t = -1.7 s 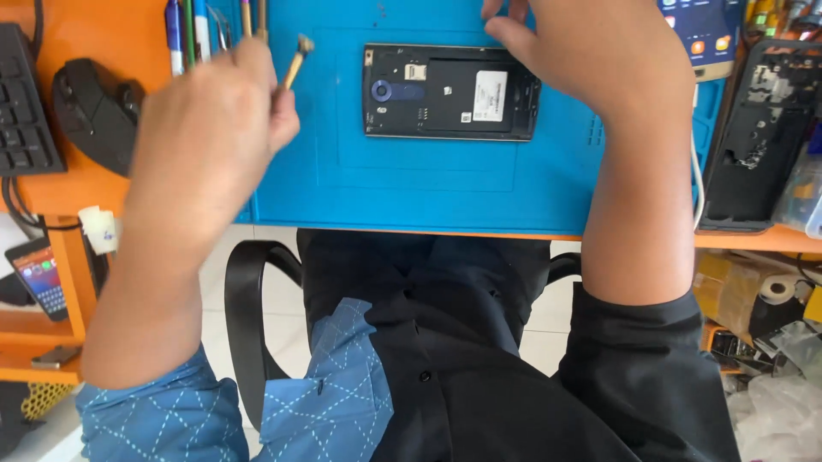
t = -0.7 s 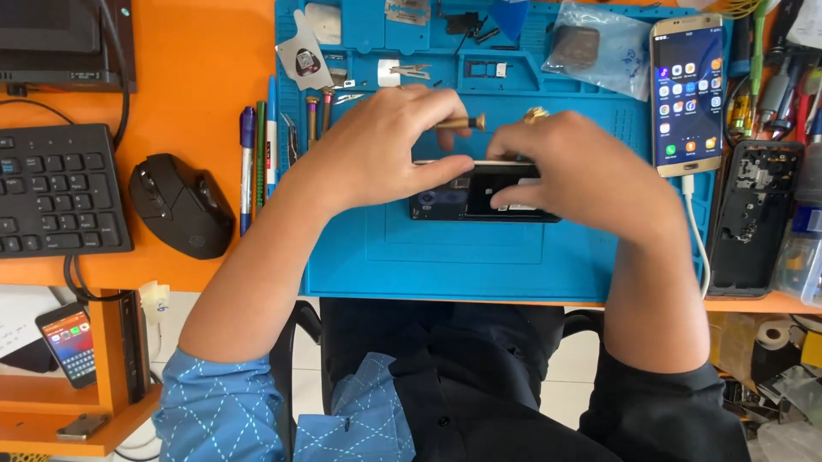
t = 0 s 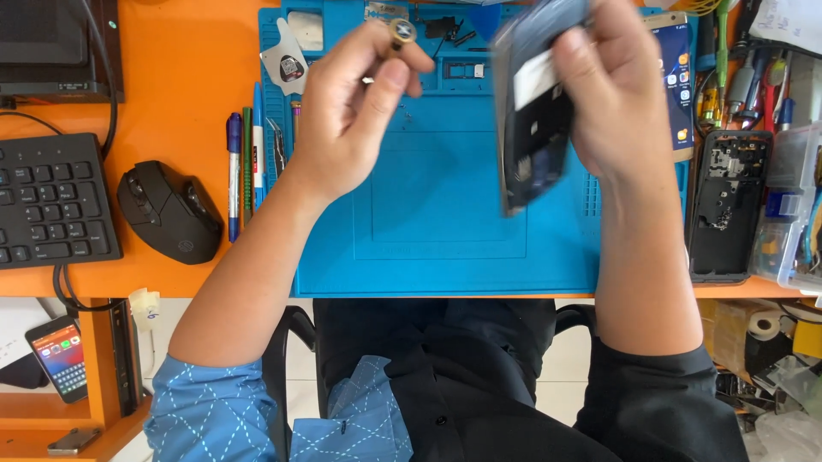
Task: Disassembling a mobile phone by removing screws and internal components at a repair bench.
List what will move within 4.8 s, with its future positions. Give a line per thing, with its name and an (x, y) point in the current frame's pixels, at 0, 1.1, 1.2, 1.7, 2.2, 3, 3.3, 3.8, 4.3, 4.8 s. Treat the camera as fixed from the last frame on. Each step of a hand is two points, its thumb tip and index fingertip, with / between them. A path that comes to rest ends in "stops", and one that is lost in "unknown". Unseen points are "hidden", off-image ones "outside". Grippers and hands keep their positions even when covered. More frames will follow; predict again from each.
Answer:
black phone with back cover removed: (537, 103) (487, 186) stops
gold precision screwdriver: (396, 45) (429, 106) (429, 103) (438, 106) (442, 105) (392, 62) (383, 57) (403, 87) (420, 96) (391, 97)
left hand: (404, 71)/(429, 75) (439, 108)/(428, 95) (440, 108)/(434, 92) (444, 117)/(453, 82) (445, 121)/(462, 75) (402, 76)/(394, 54) (396, 73)/(388, 55) (412, 87)/(404, 81) (429, 108)/(427, 85) (398, 76)/(399, 73)
right hand: (560, 48)/(538, 7) (450, 152)/(447, 143) (451, 152)/(448, 142) (452, 153)/(451, 141) (451, 155)/(445, 139) (449, 154)/(439, 139) (453, 155)/(444, 138) (469, 154)/(468, 144) (468, 152)/(465, 145) (466, 152)/(462, 148)

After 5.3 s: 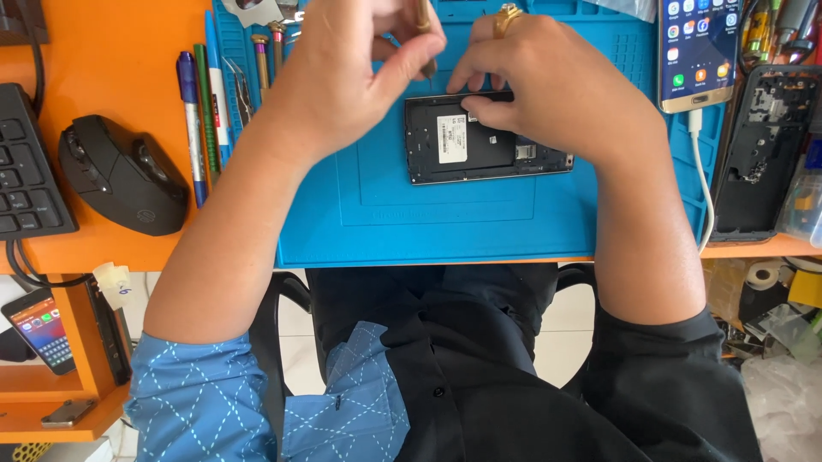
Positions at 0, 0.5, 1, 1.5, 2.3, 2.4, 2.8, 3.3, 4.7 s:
gold precision screwdriver: (425, 33) (436, 30) (446, 46) (449, 46) (381, 29) (382, 24) (429, 41) (446, 66) (440, 44)
left hand: (437, 40)/(427, 17) (448, 59)/outside (451, 62)/(474, 9) (451, 65)/(484, 7) (375, 0)/(379, 12) (373, 0)/(379, 12) (434, 58)/(429, 44) (448, 78)/(480, 33) (443, 76)/(437, 46)
right hand: (467, 101)/(458, 91) (470, 98)/(463, 91) (471, 100)/(467, 90) (470, 100)/(464, 90) (463, 98)/(464, 90) (466, 93)/(470, 86) (472, 91)/(468, 78) (471, 89)/(476, 77) (471, 91)/(470, 79)

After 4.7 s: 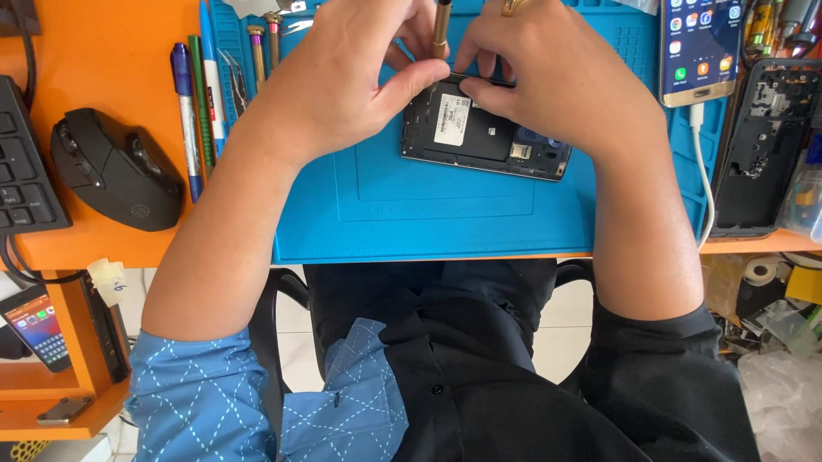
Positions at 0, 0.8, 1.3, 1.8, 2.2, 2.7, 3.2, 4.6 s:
gold precision screwdriver: (441, 36) (453, 53) (449, 45) (408, 30) (377, 18) (374, 13) (380, 22) (422, 35)
left hand: (444, 69)/(438, 37) (448, 73)/(488, 21) (444, 73)/(474, 9) outside/(381, 7) outside outside outside/(382, 15) (433, 60)/outside
right hand: (471, 85)/(470, 72) (475, 86)/(476, 72) (476, 85)/(468, 72) (471, 80)/(468, 71) (469, 80)/(465, 71) (527, 293)/(485, 284) outside (476, 83)/(466, 69)

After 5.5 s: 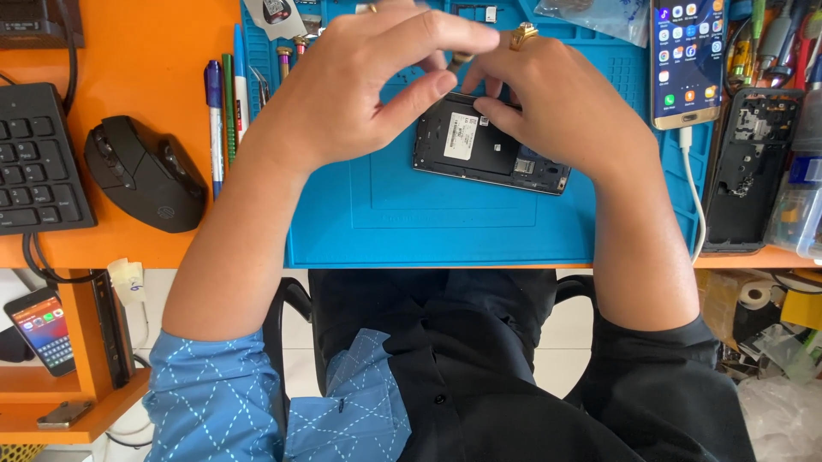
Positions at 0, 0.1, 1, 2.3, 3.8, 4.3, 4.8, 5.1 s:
black phone with back cover removed: (495, 144) (493, 144) (495, 144) (491, 143) (478, 131) (498, 126) stops
gold precision screwdriver: (456, 63) (454, 66) (449, 48) (428, 49) (424, 59) (442, 70) (450, 68) (463, 70)
left hand: (456, 79)/(490, 41) (455, 79)/(488, 35) (447, 82)/(453, 40) (432, 69)/(433, 53) (430, 48)/(425, 31) (446, 66)/(444, 47) (467, 83)/(473, 43) (473, 77)/(495, 34)
right hand: (484, 102)/(477, 90) (482, 102)/(472, 92) (483, 104)/(472, 92) (482, 101)/(473, 91) (456, 171)/(475, 82) (457, 158)/(482, 57) (455, 153)/(486, 52) (456, 152)/(483, 35)

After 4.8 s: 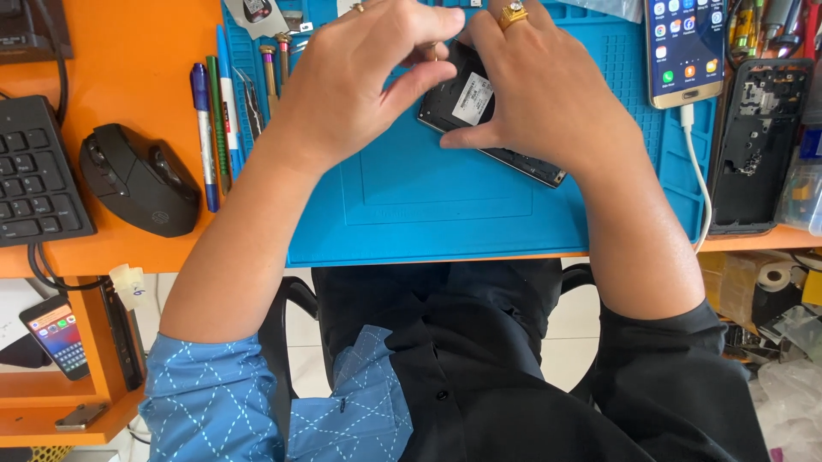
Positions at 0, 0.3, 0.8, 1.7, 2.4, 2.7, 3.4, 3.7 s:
gold precision screwdriver: (432, 54) (444, 55) (448, 55) (445, 42) (382, 31) (402, 28) (430, 53) (440, 66)
left hand: (451, 68)/(451, 26) (456, 61)/(473, 14) (452, 56)/(485, 12) (449, 70)/outside (386, 7)/outside (418, 22)/(405, 11) (436, 83)/(436, 23) (448, 86)/(467, 37)
right hand: (447, 143)/(473, 37) (449, 142)/(469, 18) (449, 145)/(463, 31) (451, 146)/(466, 40) (454, 147)/(468, 45) (453, 148)/(465, 43) (452, 148)/(466, 51) (451, 147)/(455, 23)

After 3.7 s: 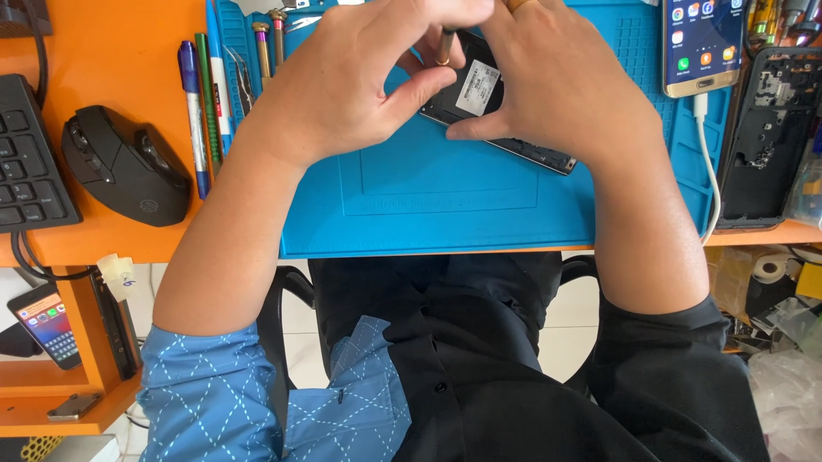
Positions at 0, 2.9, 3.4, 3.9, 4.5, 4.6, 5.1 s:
gold precision screwdriver: (444, 49) (421, 38) (450, 48) (459, 54) (453, 56) (453, 47) (449, 47)
left hand: (453, 71)/(476, 17) (432, 60)/(427, 44) (445, 74)/(476, 26) (453, 70)/(494, 19) (445, 75)/(494, 22) (446, 75)/(493, 7) (440, 85)/outside
right hand: (453, 135)/(460, 3) (454, 138)/(469, 33) (455, 137)/(463, 23) (454, 133)/(463, 15) (454, 131)/(476, 28) (454, 131)/(474, 15) (452, 135)/(472, 3)

